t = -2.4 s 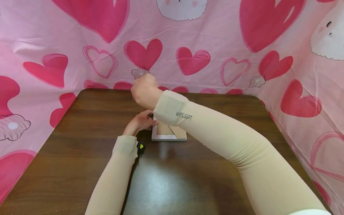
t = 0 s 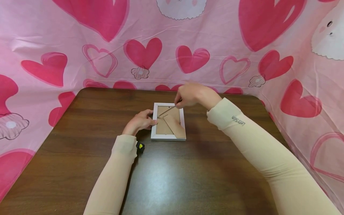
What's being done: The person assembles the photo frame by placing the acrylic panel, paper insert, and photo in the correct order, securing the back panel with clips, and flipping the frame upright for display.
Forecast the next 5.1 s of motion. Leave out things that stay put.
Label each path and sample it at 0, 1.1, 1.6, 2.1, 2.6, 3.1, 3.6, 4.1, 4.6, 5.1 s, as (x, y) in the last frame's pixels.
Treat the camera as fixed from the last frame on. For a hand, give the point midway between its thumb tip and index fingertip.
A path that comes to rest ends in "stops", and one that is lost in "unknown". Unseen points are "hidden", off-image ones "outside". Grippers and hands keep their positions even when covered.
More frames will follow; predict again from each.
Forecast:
screwdriver with black and yellow handle: (176, 106) (186, 111) (188, 114) (190, 118) (190, 122) (192, 121) (191, 121) (191, 122) stops
right hand: (177, 107) (187, 115) (193, 119) (189, 123) (190, 127) (193, 126) stops

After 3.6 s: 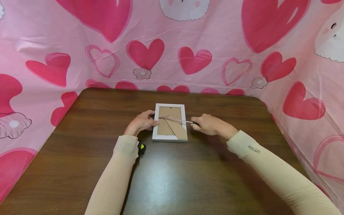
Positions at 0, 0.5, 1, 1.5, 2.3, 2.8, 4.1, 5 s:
screwdriver with black and yellow handle: (193, 122) (193, 123) (192, 124) (191, 124) (196, 122) (207, 130) (200, 136) (198, 139)
right hand: (193, 127) (193, 128) (193, 129) (194, 130) (196, 128) (206, 135) (207, 138) (203, 143)

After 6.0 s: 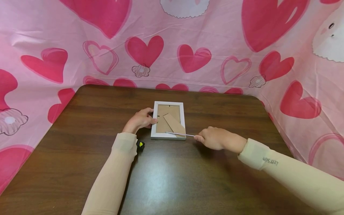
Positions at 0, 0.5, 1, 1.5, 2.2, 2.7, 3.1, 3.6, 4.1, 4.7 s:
screwdriver with black and yellow handle: (195, 136) (194, 135) (194, 136) (196, 133) (194, 135) (192, 136) (193, 135) (211, 124) (213, 123) (210, 124)
right hand: (196, 141) (200, 141) (200, 142) (199, 139) (198, 141) (199, 141) (198, 140) (216, 128) (218, 127) (216, 128)

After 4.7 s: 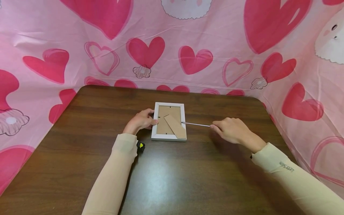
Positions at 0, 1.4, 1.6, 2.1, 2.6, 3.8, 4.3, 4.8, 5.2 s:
screwdriver with black and yellow handle: (211, 126) (209, 123) (208, 123) (208, 124) (207, 123) (219, 118) (227, 120) stops
right hand: (217, 130) (210, 124) (210, 123) (209, 124) (208, 125) (222, 121) (225, 123) stops

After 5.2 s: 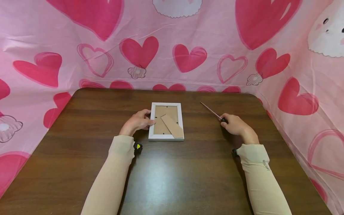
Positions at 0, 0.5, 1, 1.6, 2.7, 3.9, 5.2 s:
gray and white photo frame: (166, 121) (166, 121) (166, 121) (166, 121) (166, 121) (166, 117) (165, 111)
left hand: (152, 117) (152, 117) (152, 117) (152, 117) (148, 130) (150, 124) (152, 112)
right hand: (221, 122) (223, 123) (225, 123) (225, 122) (195, 106) (185, 101) (186, 100)

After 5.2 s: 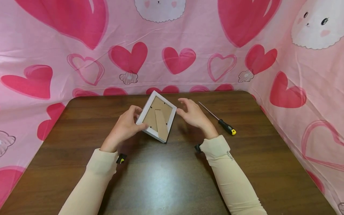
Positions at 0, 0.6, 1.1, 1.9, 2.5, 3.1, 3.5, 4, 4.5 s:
gray and white photo frame: (157, 116) (157, 115) (161, 113) (168, 113) (173, 115) (174, 117) stops
left hand: (143, 119) (144, 115) (153, 115) (165, 122) (171, 127) (171, 130) (165, 129) (162, 132) (162, 133)
right hand: (178, 105) (176, 104) (175, 101) (178, 100) (181, 98) (182, 100) (183, 101) (185, 102) (185, 106)

